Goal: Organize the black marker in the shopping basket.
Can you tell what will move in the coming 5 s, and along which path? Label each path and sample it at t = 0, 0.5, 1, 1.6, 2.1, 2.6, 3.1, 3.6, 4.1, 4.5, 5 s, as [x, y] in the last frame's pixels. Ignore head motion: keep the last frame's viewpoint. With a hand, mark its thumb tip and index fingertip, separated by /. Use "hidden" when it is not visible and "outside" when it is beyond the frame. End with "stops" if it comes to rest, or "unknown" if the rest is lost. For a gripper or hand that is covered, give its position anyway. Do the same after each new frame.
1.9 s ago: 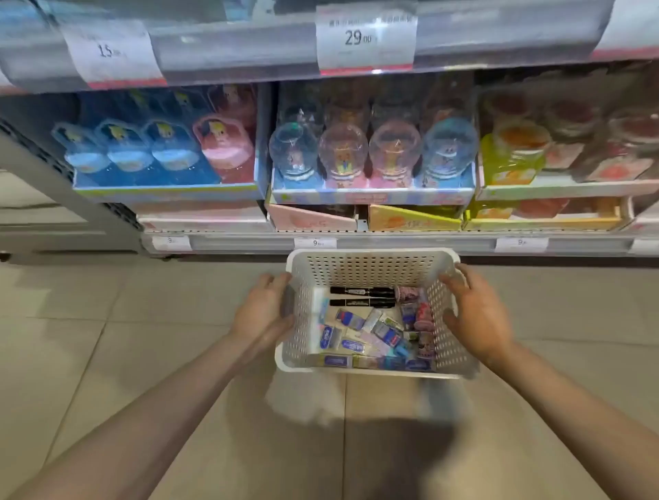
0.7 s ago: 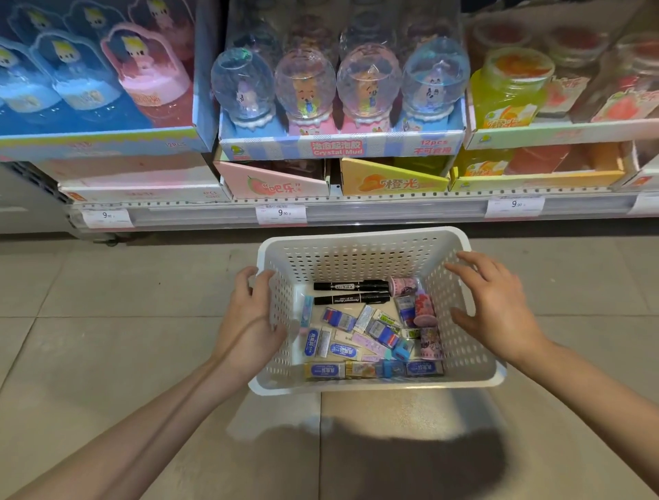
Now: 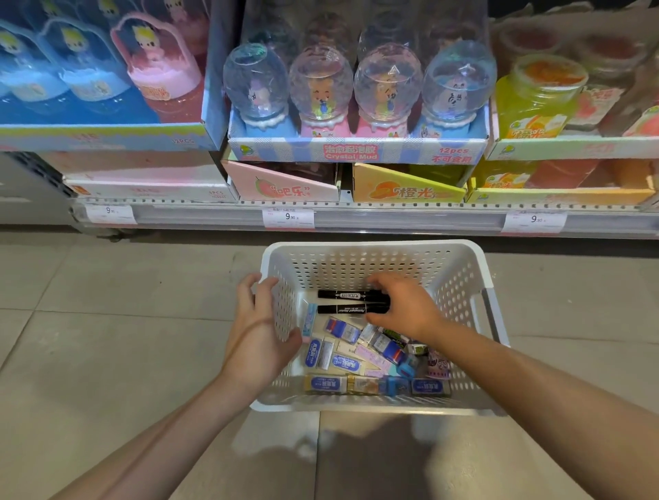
black marker: [352, 308] [349, 307] [347, 307] [338, 299] [340, 299] [341, 305] stops
pink round container: [428, 311] [428, 311] [428, 311] [428, 311] [428, 311] [402, 309] [382, 307] [366, 305] [345, 307] [335, 309] [325, 309]
left hand: [300, 333]/[276, 280] [307, 331]/[278, 278] [312, 331]/[277, 277] [312, 331]/[279, 278] [311, 330]/[278, 277] [311, 335]/[279, 280] [311, 336]/[280, 282] [311, 335]/[281, 285] [309, 332]/[275, 276] [310, 332]/[263, 268] [311, 332]/[266, 269]
right hand: [361, 316]/[364, 278] [363, 312]/[363, 291] [362, 308]/[360, 293] [357, 303]/[358, 296] [355, 308]/[355, 291] [425, 339]/[409, 304] [413, 328]/[407, 306] [356, 323]/[355, 301] [345, 319]/[340, 302] [340, 323]/[332, 299] [326, 319]/[322, 294]

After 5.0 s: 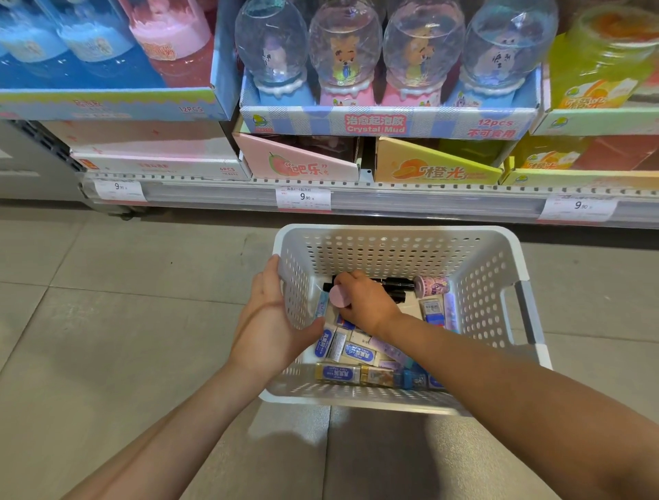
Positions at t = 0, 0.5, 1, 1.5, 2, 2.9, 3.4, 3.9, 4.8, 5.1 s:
pink round container: [431, 286] [431, 286] hidden hidden hidden [378, 296] [366, 298] stops
right hand: [339, 306]/[336, 281] [345, 312]/[342, 274] [408, 304]/[404, 281] [437, 299]/[420, 283] [435, 297]/[414, 283] [363, 312]/[370, 295] [360, 314]/[362, 290] [367, 313]/[364, 289] [389, 320]/[388, 303] [395, 342]/[400, 321]

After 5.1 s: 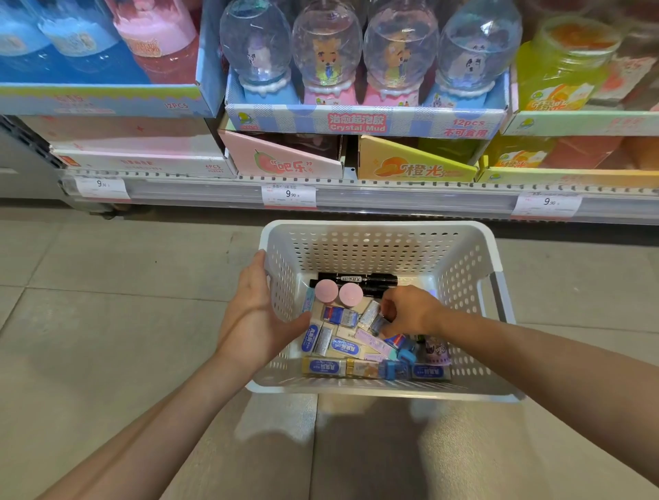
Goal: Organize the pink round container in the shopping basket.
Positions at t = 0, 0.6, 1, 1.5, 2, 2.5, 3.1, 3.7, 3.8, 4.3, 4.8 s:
blue rectangular package with red stripe: [390, 334] [380, 331] [372, 338] [295, 353] [297, 356] [293, 355] [300, 359] [345, 343] [335, 338] [310, 334] [306, 341]
right hand: [380, 335]/[385, 314] [380, 343]/[381, 321] [374, 349]/[373, 327] [300, 355]/[294, 336] [301, 360]/[293, 340] [297, 356]/[292, 338] [309, 358]/[299, 337] [350, 348]/[349, 334] [337, 347]/[334, 330] [315, 342]/[318, 325] [317, 349]/[310, 326]

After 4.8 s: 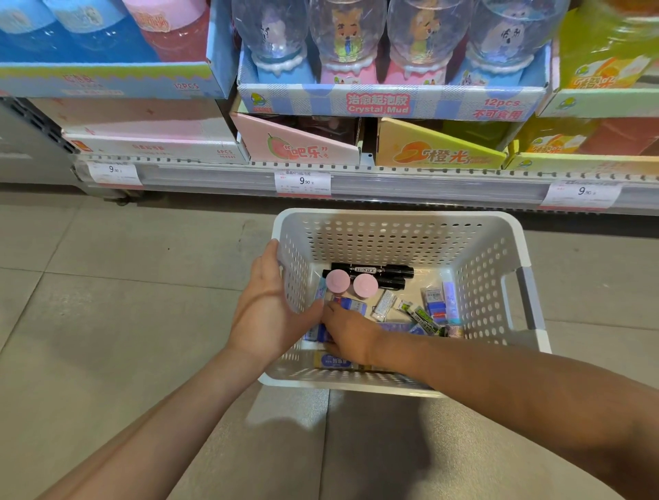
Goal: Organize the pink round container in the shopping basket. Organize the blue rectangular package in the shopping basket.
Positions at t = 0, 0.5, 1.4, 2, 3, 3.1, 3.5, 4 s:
blue rectangular package with red stripe: [352, 306] [352, 306] [349, 307] [349, 309] [329, 337] [327, 336] [327, 337] [336, 329]
left hand: [324, 301]/[277, 238] [324, 299]/[277, 238] [322, 298]/[279, 239] [323, 298]/[277, 238] [301, 292]/[276, 236] [303, 290]/[276, 235] [304, 292]/[277, 236] [310, 292]/[279, 236]
right hand: [329, 340]/[322, 317] [334, 332]/[316, 308] [357, 314]/[358, 305] [352, 319]/[363, 308] [338, 355]/[342, 338] [335, 353]/[341, 336] [337, 352]/[340, 334] [343, 344]/[334, 327]

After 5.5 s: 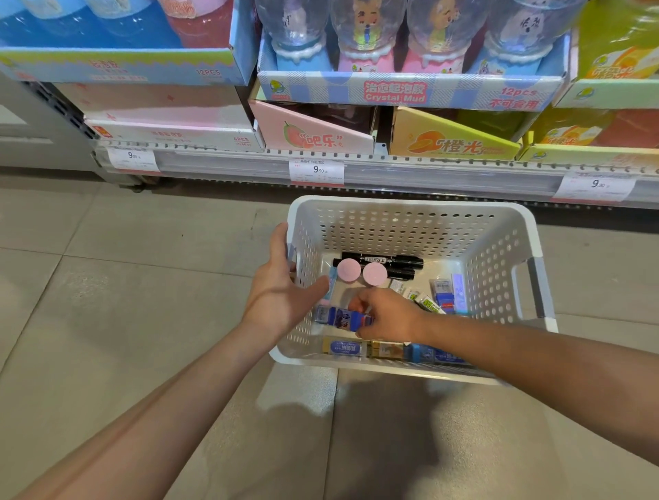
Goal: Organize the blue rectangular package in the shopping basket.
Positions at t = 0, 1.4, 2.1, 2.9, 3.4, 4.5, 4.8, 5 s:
blue rectangular package with red stripe: [324, 315] [324, 306] [326, 309] [340, 310] [330, 309] stops
blue rectangular package with red stripe: [350, 320] [329, 328] stops
right hand: [358, 332]/[350, 316] [334, 311]/[335, 302] [357, 311]/[339, 298] [346, 318]/[340, 301] [340, 314]/[329, 294] [347, 347]/[347, 332] [349, 345]/[351, 339] [348, 341]/[348, 338]

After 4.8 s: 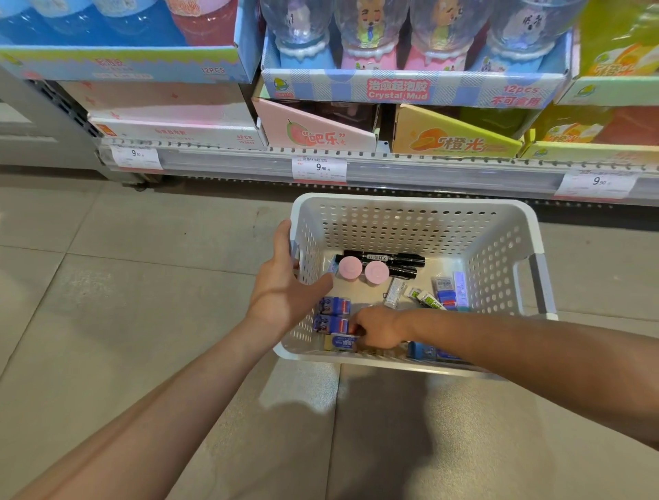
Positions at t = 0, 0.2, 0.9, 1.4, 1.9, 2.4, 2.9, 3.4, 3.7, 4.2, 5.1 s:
blue rectangular package with red stripe: [335, 306] [335, 306] [335, 306] [335, 306] [335, 306] [331, 311] [334, 322] stops
blue rectangular package with red stripe: [332, 325] [332, 325] [332, 325] [332, 325] [332, 325] [331, 330] [333, 342] stops
yellow eraser with blue label: [343, 342] [344, 343] [342, 343] [379, 337] [403, 335] stops
right hand: [351, 342]/[353, 337] [351, 338]/[351, 335] [344, 346]/[353, 346] [390, 337]/[383, 335] [377, 317]/[371, 305] [349, 328]/[331, 299] [346, 312]/[341, 307] [401, 306]/[407, 309] [457, 335]/[428, 324] [445, 332]/[423, 325] [446, 295]/[440, 284]

